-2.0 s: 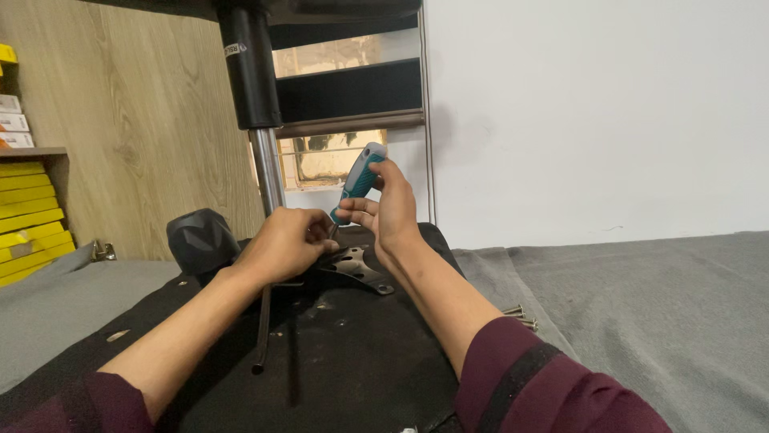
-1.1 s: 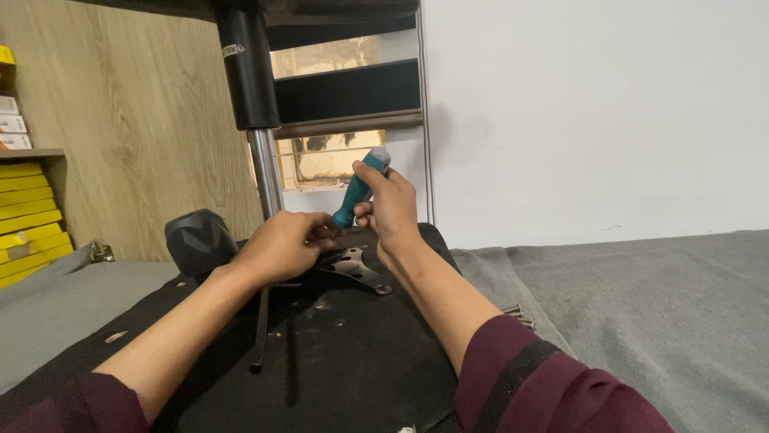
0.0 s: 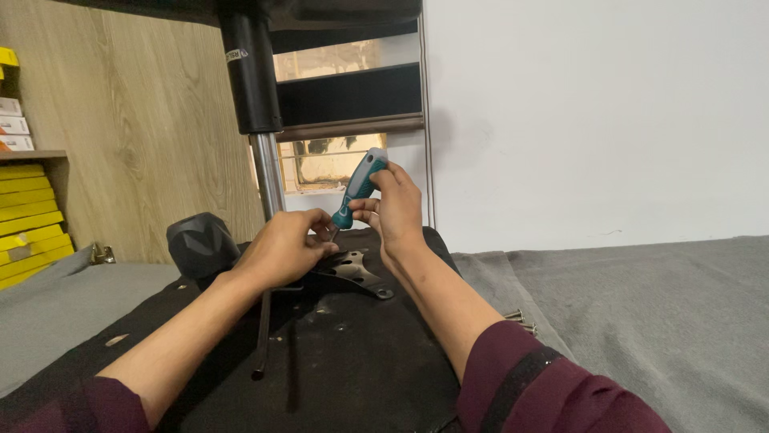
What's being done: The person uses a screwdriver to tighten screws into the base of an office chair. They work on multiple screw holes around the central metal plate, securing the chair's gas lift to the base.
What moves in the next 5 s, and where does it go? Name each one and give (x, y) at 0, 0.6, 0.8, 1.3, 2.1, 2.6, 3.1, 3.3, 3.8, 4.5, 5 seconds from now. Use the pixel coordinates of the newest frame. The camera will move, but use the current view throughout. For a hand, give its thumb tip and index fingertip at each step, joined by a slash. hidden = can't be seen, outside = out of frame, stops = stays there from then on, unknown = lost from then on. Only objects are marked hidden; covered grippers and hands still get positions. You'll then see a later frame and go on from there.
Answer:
left hand: (334, 248)/(328, 233) (335, 252)/(324, 244) (325, 248)/(332, 239) (332, 245)/(334, 241) (329, 247)/(332, 236) (325, 248)/(334, 240) (326, 248)/(334, 238) (335, 258)/(326, 240) (335, 260)/(328, 236) (336, 247)/(331, 227) (328, 243)/(336, 210)
right hand: (374, 174)/(370, 163) (363, 173)/(372, 170) (366, 172)/(363, 173) (360, 172)/(367, 166) (364, 174)/(370, 170) (370, 172)/(369, 173) (362, 174)/(365, 174) (351, 176)/(369, 177) (352, 177)/(370, 176) (357, 180)/(363, 166) (359, 181)/(367, 162)

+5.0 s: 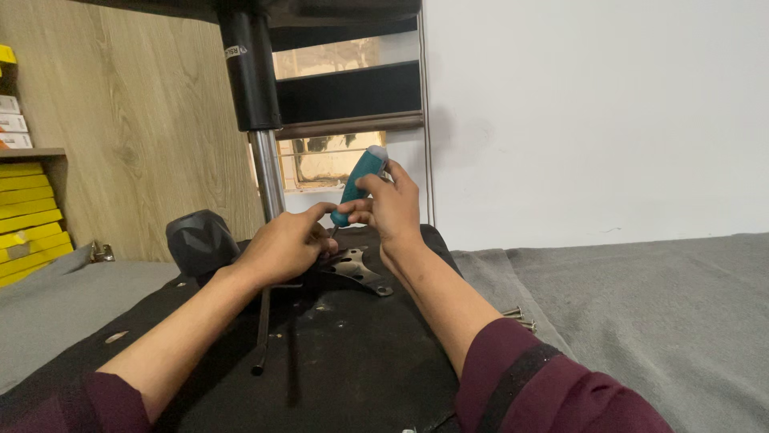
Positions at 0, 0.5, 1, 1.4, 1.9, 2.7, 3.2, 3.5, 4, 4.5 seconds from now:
left hand: (327, 241)/(336, 208) (331, 245)/(336, 209) (338, 254)/(334, 205) (327, 243)/(333, 205) (338, 256)/(331, 207) (327, 241)/(332, 207) (331, 243)/(332, 209) (331, 241)/(330, 207) (326, 242)/(331, 217) (334, 242)/(334, 212)

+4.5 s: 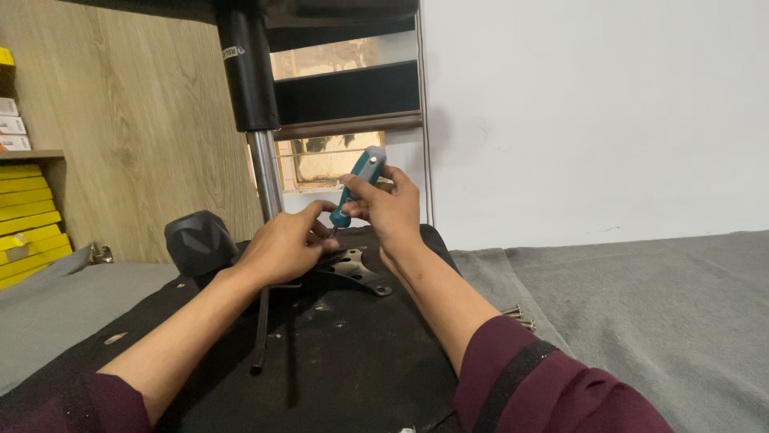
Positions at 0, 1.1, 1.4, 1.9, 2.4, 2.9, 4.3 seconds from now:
left hand: (332, 242)/(333, 212) (317, 242)/(330, 210) (328, 246)/(329, 217) (326, 242)/(327, 225) (329, 245)/(328, 227) (320, 241)/(332, 213) (317, 241)/(328, 211)
right hand: (350, 178)/(365, 168) (355, 182)/(365, 168) (348, 181)/(366, 170) (354, 179)/(360, 170) (353, 176)/(359, 169) (358, 173)/(366, 163) (351, 181)/(347, 178)

